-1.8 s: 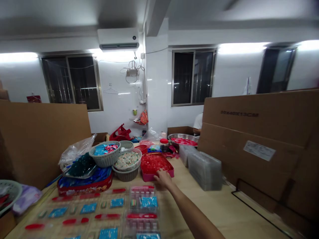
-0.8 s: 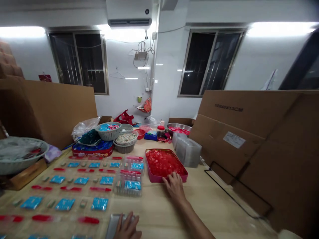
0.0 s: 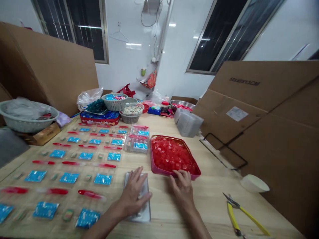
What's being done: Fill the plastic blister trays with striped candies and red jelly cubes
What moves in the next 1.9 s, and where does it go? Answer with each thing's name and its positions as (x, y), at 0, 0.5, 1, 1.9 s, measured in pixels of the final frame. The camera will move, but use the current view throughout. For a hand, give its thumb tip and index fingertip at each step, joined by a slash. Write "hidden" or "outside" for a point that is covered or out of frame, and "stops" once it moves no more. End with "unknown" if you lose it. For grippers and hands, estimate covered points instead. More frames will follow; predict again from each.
stack of clear blister trays: (137, 196) (135, 194) (136, 189) (137, 194)
left hand: (148, 193)/(148, 176) (121, 184)/(123, 181) (132, 181)/(140, 186) (135, 196)/(140, 192)
right hand: (174, 176)/(174, 171) (126, 230)/(125, 217) (143, 212)/(144, 220) (137, 204)/(139, 215)

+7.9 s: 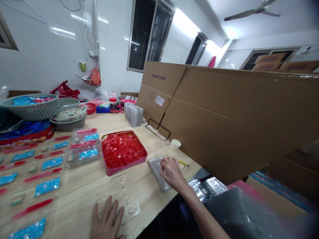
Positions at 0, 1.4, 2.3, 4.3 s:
clear blister tray: (86, 215) (86, 215) (86, 215) (79, 215)
clear blister tray: (125, 199) (112, 204) (109, 210) (114, 206)
clear blister tray: hidden (141, 189) (134, 194) (139, 187)
left hand: (120, 229)/(123, 209) (133, 218)/(137, 198) (129, 220)/(128, 206) (95, 213)/(95, 199)
right hand: (164, 168)/(163, 171) (160, 175)/(159, 175) (151, 186)/(148, 190) (107, 178)/(106, 172)

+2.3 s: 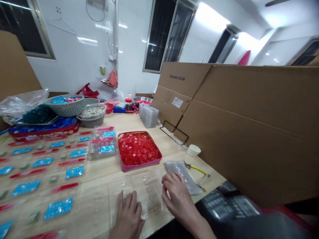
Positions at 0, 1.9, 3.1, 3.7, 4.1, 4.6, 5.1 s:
clear blister tray: (95, 208) (98, 201) (101, 217) stops
clear blister tray: (123, 202) (129, 200) stops
clear blister tray: (148, 192) (152, 187) stops
handful of red jelly cubes: hidden (120, 170) (99, 203) (98, 216) (99, 217) (91, 214) (88, 213)
red jelly cube: hidden hidden (103, 197) (107, 183) (100, 189) (99, 185) (91, 194)
left hand: (142, 216)/(141, 203) (112, 202)/(112, 190) (102, 206)/(101, 207) (98, 217)/(103, 219) (101, 217)/(104, 218) (96, 213)/(99, 206) (85, 209)/(91, 193)
right hand: (166, 187)/(162, 191) (124, 172)/(123, 166) (103, 200)/(103, 197) (108, 185)/(107, 182) (101, 188)/(99, 193) (96, 185)/(99, 188) (92, 196)/(92, 193)

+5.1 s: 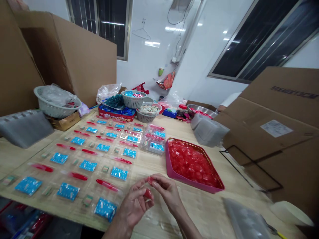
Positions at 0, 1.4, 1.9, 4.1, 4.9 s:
handful of red jelly cubes: (148, 195) (145, 199) (143, 194) hidden (156, 198)
red jelly cube: (150, 180) (157, 180) (149, 178) (153, 178) (153, 178)
left hand: (148, 190)/(149, 179) (150, 204)/(150, 190) (143, 189)/(144, 191) (153, 200)/(151, 204) (158, 196)/(158, 198)
right hand: (152, 182)/(149, 179) (154, 182)/(155, 179) (151, 178)/(147, 179) (186, 164)/(180, 160) (160, 195)/(157, 197)

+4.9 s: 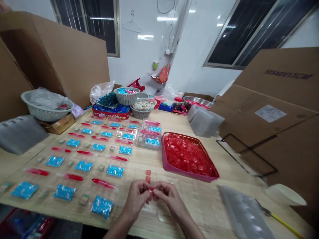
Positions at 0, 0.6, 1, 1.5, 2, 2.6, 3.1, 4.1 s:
handful of red jelly cubes: (151, 192) (143, 191) (143, 192) (150, 192) (158, 191) (155, 207) (149, 198) (149, 188)
left hand: (153, 190)/(153, 191) (142, 194)/(148, 188) (146, 193)/(150, 188) (154, 184)/(156, 186) (157, 195)/(153, 195) (153, 211)/(153, 207) (144, 199)/(145, 194) (147, 189)/(149, 191)
right hand: (153, 189)/(152, 190) (150, 188)/(147, 190) (177, 164)/(174, 162) (174, 170)/(173, 167) (155, 192)/(158, 187) (153, 206)/(156, 198) (153, 198)/(155, 193) (152, 193)/(145, 195)

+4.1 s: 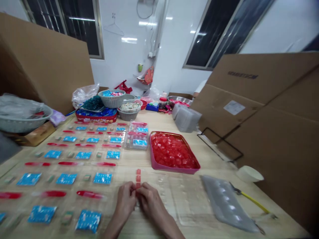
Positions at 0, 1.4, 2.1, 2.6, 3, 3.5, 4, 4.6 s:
clear blister tray: (161, 193) (161, 193) (161, 193) (161, 193) (165, 196) (162, 212) stops
handful of red jelly cubes: (137, 190) (135, 202) (137, 198) (138, 182) stops
handful of red jelly cubes: hidden hidden hidden hidden (178, 161) (162, 188) (160, 194) (164, 197)
left hand: (136, 191)/(138, 193) (137, 199)/(138, 194) (133, 198)/(140, 199) (131, 192)/(134, 197) (157, 208)/(161, 198) (160, 201)/(161, 206) (161, 189)/(159, 189) (161, 196)/(157, 195)
right hand: (141, 195)/(134, 198) (138, 195)/(141, 196) (142, 200)/(135, 202) (175, 166)/(171, 164) (178, 164)/(175, 163) (164, 192)/(164, 191) (162, 196)/(160, 190) (163, 200)/(159, 195)

